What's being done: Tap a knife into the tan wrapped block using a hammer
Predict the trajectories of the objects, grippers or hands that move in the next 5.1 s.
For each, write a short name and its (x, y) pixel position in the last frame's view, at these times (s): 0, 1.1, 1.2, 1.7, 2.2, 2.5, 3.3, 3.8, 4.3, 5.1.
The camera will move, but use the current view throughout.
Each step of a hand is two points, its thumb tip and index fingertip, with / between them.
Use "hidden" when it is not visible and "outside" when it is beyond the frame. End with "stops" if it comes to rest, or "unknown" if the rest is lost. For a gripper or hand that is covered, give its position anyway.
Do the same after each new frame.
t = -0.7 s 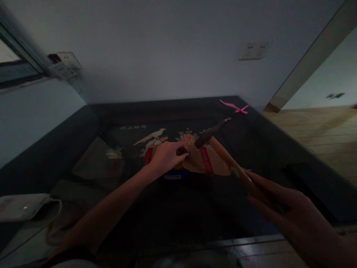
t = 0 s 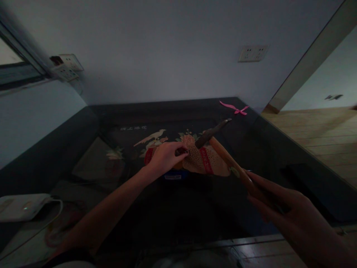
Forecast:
hammer with wooden handle: (229, 162) (229, 161) (229, 161) (229, 162) (229, 162) (227, 163) (224, 167) stops
right hand: (248, 196)/(239, 172) (246, 196)/(239, 172) (247, 197)/(239, 173) (246, 196)/(239, 172) (246, 195)/(239, 172) (241, 195)/(235, 173) (239, 197)/(230, 176) stops

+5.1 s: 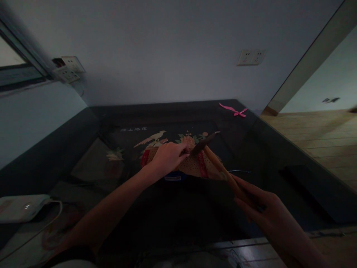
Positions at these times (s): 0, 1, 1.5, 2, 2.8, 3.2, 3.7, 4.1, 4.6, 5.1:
left hand: (186, 154)/(185, 154) (184, 156)/(184, 154) (183, 157)/(184, 156) (183, 157)/(185, 156) (176, 155)/(178, 154) (176, 154)/(178, 154) (176, 154)/(177, 154) stops

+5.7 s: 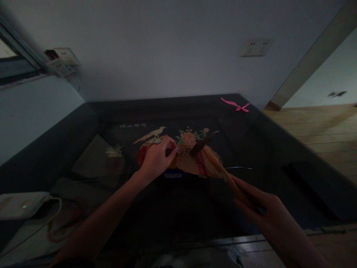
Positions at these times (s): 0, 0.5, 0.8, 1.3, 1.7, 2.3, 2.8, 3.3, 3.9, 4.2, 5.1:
hammer with wooden handle: (220, 168) (220, 169) (220, 169) (220, 169) (220, 168) (222, 168) (245, 163) (281, 179) (294, 189) (301, 195) (239, 174)
tan wrapped block with blue base: (181, 160) (181, 160) (181, 160) (181, 160) (181, 160) (181, 160) (181, 160) (181, 160) (187, 156) (204, 149) (231, 137)
left hand: (176, 150)/(175, 148) (176, 149)/(174, 147) (176, 150)/(175, 148) (177, 151)/(176, 149) (178, 152)/(177, 151) (178, 153)/(178, 150) (165, 149)/(167, 140) (156, 185)/(156, 177) (174, 169)/(171, 154) (190, 162)/(188, 149) (211, 152)/(206, 142)
right hand: (236, 198)/(226, 176) (236, 198)/(227, 176) (236, 198)/(226, 176) (236, 199)/(226, 176) (236, 198)/(226, 176) (236, 198)/(226, 176) (253, 201)/(249, 176) (284, 218)/(272, 196) (309, 220)/(291, 201) (316, 221)/(305, 205) (250, 177)/(242, 171)

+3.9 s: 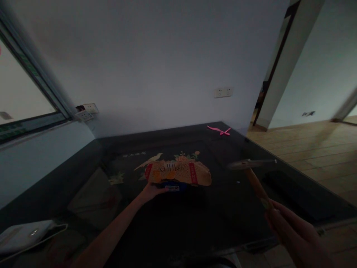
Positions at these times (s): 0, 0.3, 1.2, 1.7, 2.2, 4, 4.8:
hammer with wooden handle: (259, 190) (270, 196) (225, 187) (220, 182) (217, 181) stops
tan wrapped block with blue base: (178, 174) (192, 167) (214, 156) stops
left hand: (169, 188)/(167, 175) (183, 181)/(180, 170) (200, 170)/(196, 162) (202, 185)/(202, 175) (202, 185)/(203, 176) (204, 153)/(205, 153) (205, 154)/(205, 154)
right hand: (270, 212)/(263, 203) (281, 215)/(276, 206) (233, 188)/(227, 184) (226, 184)/(221, 180) (225, 182)/(219, 180) (218, 150)/(217, 146) unknown

